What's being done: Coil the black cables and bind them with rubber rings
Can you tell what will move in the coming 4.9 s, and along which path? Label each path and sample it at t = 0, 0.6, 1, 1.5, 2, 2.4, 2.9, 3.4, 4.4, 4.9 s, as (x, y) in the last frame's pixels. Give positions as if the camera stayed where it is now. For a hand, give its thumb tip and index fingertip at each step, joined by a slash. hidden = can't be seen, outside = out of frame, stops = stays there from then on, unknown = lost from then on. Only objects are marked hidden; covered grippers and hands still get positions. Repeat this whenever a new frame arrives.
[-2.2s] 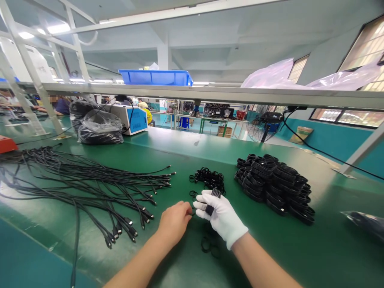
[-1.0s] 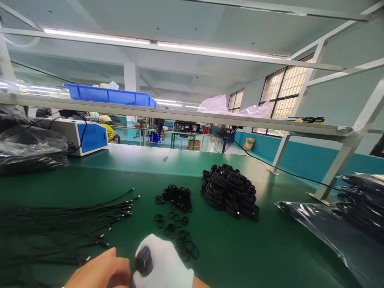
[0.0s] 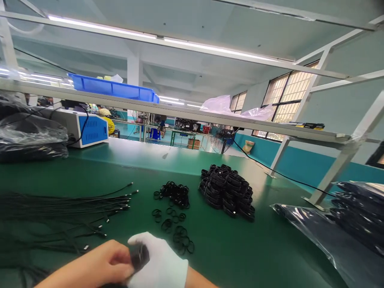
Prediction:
black cable: (139, 256) (142, 267) (143, 258) (141, 269) (134, 261) (135, 253) (134, 256) (129, 265) (134, 257) (137, 261)
black rubber ring: (136, 286) outside (137, 279) (141, 265) hidden hidden hidden hidden hidden (136, 257)
left hand: (128, 266)/(127, 273) (126, 287)/outside (139, 255)/(130, 259) (132, 255)/(144, 238) (142, 234)/(139, 238) (136, 238)/(132, 247) (136, 255)/(130, 262) (119, 264)/(134, 250) (125, 255)/(128, 259) (122, 249)/(132, 237)
right hand: outside/(132, 241) outside/(131, 264) outside/(131, 258) (144, 276)/(115, 268) (137, 235)/(122, 258) (126, 261)/(127, 248) (120, 280)/(122, 261) outside/(114, 266) (127, 278)/(121, 262) (143, 254)/(115, 271)

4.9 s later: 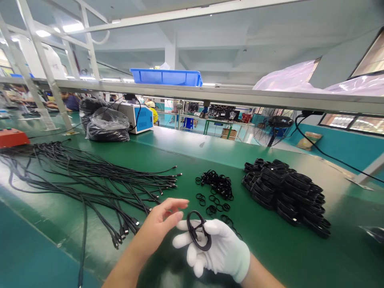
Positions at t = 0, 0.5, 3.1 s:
black cable: (199, 230) (188, 227) hidden
left hand: (185, 217)/(191, 209) (186, 220)/(189, 210) (122, 201)/(131, 199)
right hand: (205, 228)/(181, 232) (189, 236)/(182, 226) (196, 228)/(191, 206)

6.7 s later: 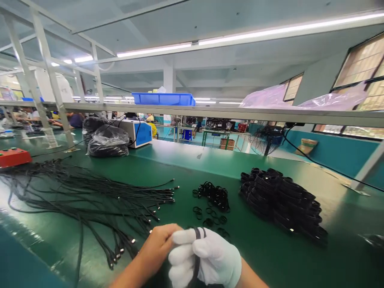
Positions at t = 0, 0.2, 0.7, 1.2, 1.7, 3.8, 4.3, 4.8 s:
black cable: (197, 256) (200, 233) (189, 273) (192, 237) (176, 279) (189, 276) (189, 274) (173, 287)
right hand: (200, 250)/(180, 242) (205, 222)/(196, 220) (186, 271)/(168, 279) (189, 222)/(182, 216) (169, 271)/(156, 276) unknown

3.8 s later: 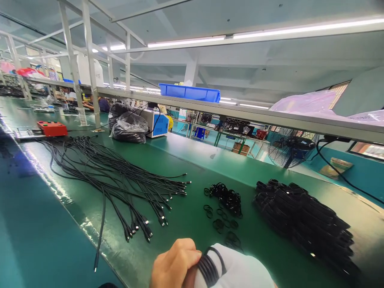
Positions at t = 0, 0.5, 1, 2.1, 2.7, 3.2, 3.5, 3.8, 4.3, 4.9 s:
black cable: (209, 267) (211, 266) (195, 273) (195, 246) (191, 255) (210, 251) (208, 249) (226, 224) (254, 210) (246, 213)
left hand: (192, 262)/(204, 263) (205, 261)/(215, 260) (187, 255)/(207, 258) (185, 239)/(191, 236) (178, 243)/(194, 244) (190, 237)/(199, 220) (199, 241)/(204, 225) (193, 220)/(199, 216) (215, 226)/(219, 226) (218, 225)/(218, 225)

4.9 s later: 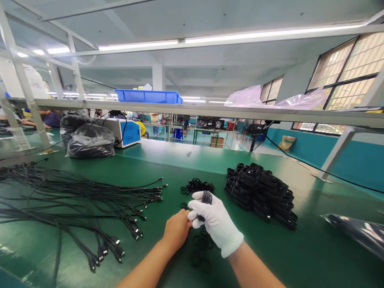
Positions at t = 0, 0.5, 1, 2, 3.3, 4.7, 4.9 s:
black cable: (205, 203) (189, 213) (172, 237) (172, 244) (177, 244) (165, 240) (165, 243)
black rubber ring: hidden (178, 226) (175, 233) (168, 248) (166, 247) hidden hidden
left hand: (191, 222)/(191, 222) (181, 222)/(178, 230) unknown
right hand: (191, 202)/(195, 196) (185, 227)/(186, 217) (170, 240)/(172, 231) (162, 274)/(161, 229) (174, 271)/(169, 240) (155, 262)/(159, 240) (157, 264)/(162, 244)

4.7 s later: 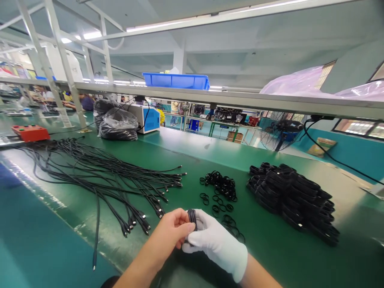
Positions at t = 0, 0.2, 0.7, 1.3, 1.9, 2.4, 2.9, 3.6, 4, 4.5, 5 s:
left hand: (197, 226)/(190, 229) (197, 226)/(189, 229) (181, 225)/(191, 218) (178, 216)/(189, 214) (180, 219)/(182, 224) (186, 226)/(190, 235) (183, 227)/(190, 226) (182, 237)/(186, 242) (177, 213)/(182, 211) (186, 213)/(194, 205) (185, 217)/(189, 204)
right hand: (186, 242)/(185, 222) (187, 244)/(188, 226) (184, 259)/(179, 224) (183, 254)/(177, 223) (186, 241)/(187, 220) (186, 246)/(190, 228) (188, 241)/(191, 224) (186, 245)/(194, 227) (190, 245)/(184, 222) (203, 219)/(181, 233) (191, 223)/(182, 223)

